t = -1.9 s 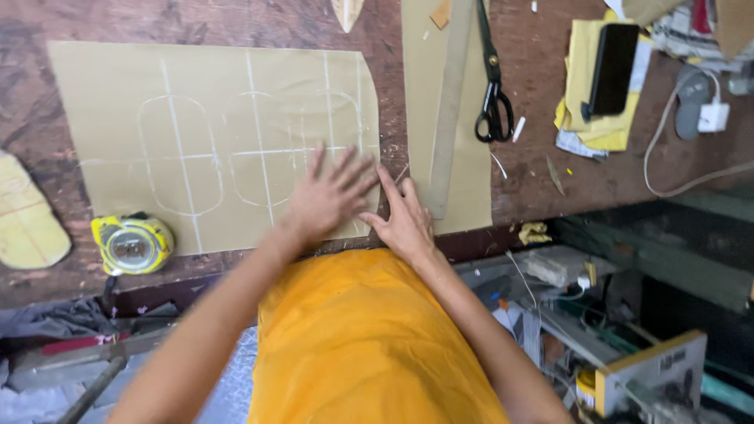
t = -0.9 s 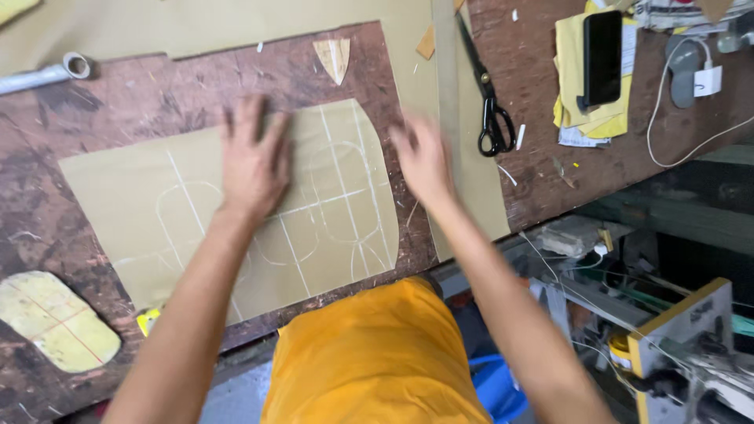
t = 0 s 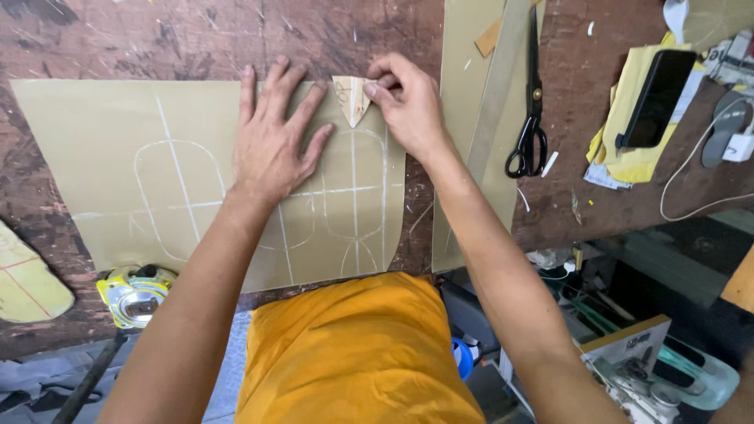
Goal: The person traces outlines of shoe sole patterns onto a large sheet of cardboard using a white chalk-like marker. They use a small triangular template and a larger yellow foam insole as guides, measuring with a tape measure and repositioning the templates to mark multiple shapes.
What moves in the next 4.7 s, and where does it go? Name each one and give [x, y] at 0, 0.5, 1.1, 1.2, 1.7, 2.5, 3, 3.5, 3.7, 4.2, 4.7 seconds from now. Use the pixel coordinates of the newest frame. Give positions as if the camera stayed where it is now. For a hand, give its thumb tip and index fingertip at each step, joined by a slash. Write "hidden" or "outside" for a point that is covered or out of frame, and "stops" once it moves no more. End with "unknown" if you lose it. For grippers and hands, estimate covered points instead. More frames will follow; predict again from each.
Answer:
small triangular cardboard template: [352, 98] [352, 102] [349, 91] [351, 90] [352, 102] [348, 97] [353, 111] [358, 110] stops
white chalk marker stick: hidden hidden hidden hidden hidden [411, 137] [376, 103] [372, 108] [367, 134] [355, 151] [373, 122]
left hand: [329, 131]/[321, 88] [341, 139]/[327, 89] [343, 133]/[324, 82] [343, 133]/[324, 83] [334, 129]/[326, 91] [340, 126]/[336, 94] [335, 126]/[344, 97] [344, 133]/[350, 99] stops
right hand: [368, 91]/[371, 80] [364, 94]/[364, 82] [350, 123]/[360, 78] [350, 123]/[360, 79] [350, 130]/[361, 87] [412, 127]/[403, 117] [375, 107]/[370, 96] [371, 113]/[372, 102] [366, 135]/[364, 127] [360, 150]/[355, 143] [374, 125]/[372, 118]

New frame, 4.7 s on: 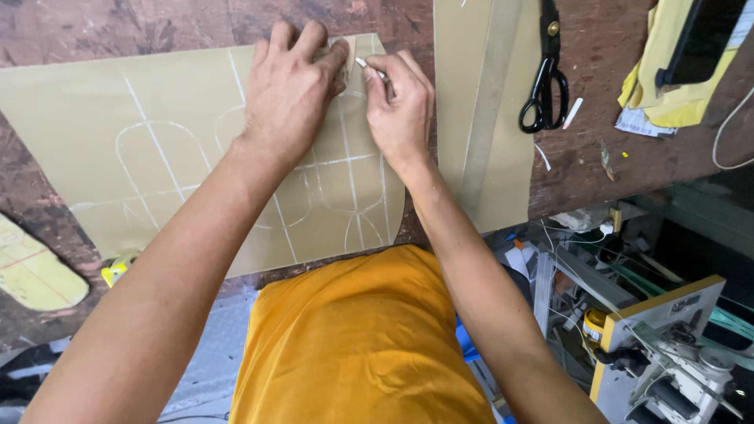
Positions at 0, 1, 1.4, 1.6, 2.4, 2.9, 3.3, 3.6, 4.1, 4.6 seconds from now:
small triangular cardboard template: [345, 57] [342, 57] [343, 51] [342, 50] [342, 52] [341, 47] [342, 48] [346, 46] [344, 41] [346, 38]
white chalk marker stick: [370, 68] [366, 47] [372, 43] [366, 43] [369, 38] [364, 63] [362, 75] [359, 75] [377, 18] outside
left hand: [338, 84]/[340, 48] [337, 79]/[339, 43] [337, 75]/[340, 38] [337, 73]/[341, 35] [336, 76]/[343, 37] [332, 69]/[342, 28] stops
right hand: [372, 72]/[369, 63] [371, 54]/[369, 44] [374, 53]/[374, 39] [366, 50]/[366, 38] [372, 50]/[369, 39] [367, 66]/[364, 56] [364, 78]/[361, 66] [359, 79]/[356, 67] [379, 28]/[376, 16] [373, 5]/outside

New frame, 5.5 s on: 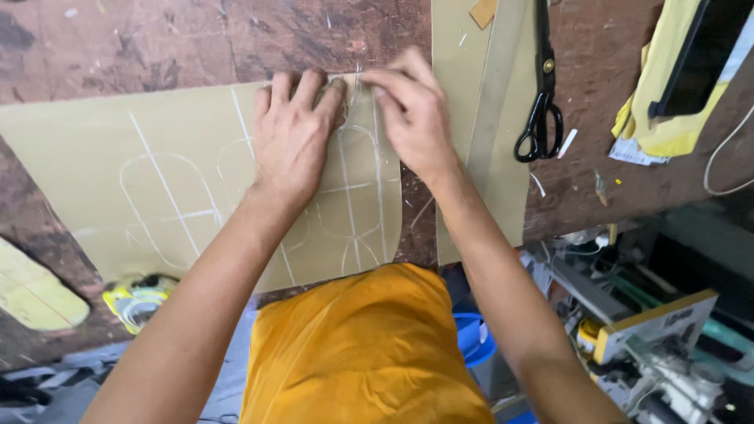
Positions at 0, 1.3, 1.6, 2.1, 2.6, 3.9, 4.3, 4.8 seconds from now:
small triangular cardboard template: [346, 94] [325, 86] [321, 77] [316, 73] hidden [323, 71] [328, 78] [325, 72]
white chalk marker stick: hidden [359, 83] [353, 75] [314, 61] [305, 105] [306, 100] [290, 65] [293, 18]
left hand: [328, 110]/[338, 74] [382, 143]/[333, 101] [379, 144]/[340, 103] [373, 140]/[336, 98] [380, 141]/[356, 107] [384, 145]/[355, 104] [380, 144]/[348, 102] [379, 141]/[343, 97]
right hand: [375, 81]/[365, 66] [344, 84]/[336, 58] [345, 85]/[335, 56] [328, 65]/[305, 45] [309, 97]/[295, 97] [312, 91]/[298, 90] [300, 60]/[284, 59] [297, 22]/[284, 22]

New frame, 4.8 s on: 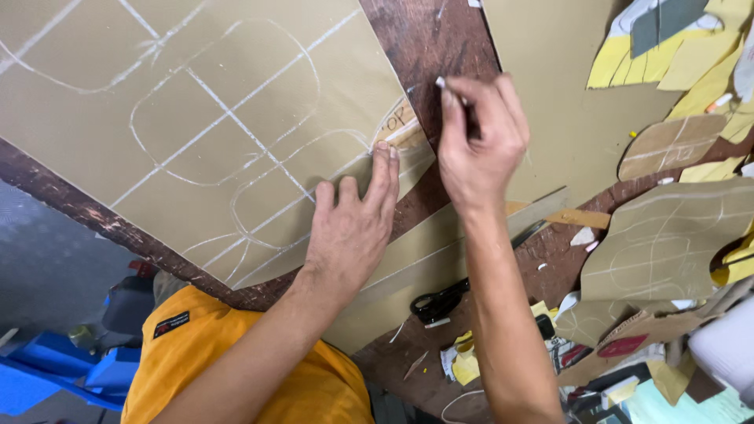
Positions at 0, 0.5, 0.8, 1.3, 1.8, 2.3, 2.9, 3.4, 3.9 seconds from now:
small triangular cardboard template: [398, 126] [398, 125] [398, 125] [398, 125] [409, 122] [419, 161] [409, 165] [425, 159] [495, 165]
white chalk marker stick: [448, 88] [384, 132] [380, 139] [400, 100] [498, 177] hidden hidden hidden [455, 200]
left hand: [373, 209]/[388, 155] [381, 211]/[382, 178] [380, 210]/[383, 180] [376, 204]/[388, 155] [378, 206]/[393, 144] [386, 191]/[404, 173] [262, 291]/[283, 277] [280, 201]/[306, 184] [369, 160]/[378, 115]
right hand: [444, 92]/[442, 82] [395, 132]/[392, 121] [390, 136]/[385, 126] [411, 102]/[410, 92] [524, 164]/[505, 174] [456, 280]/[439, 281] [398, 184]/[434, 178] [418, 174]/[458, 149] [464, 187]/[458, 173]

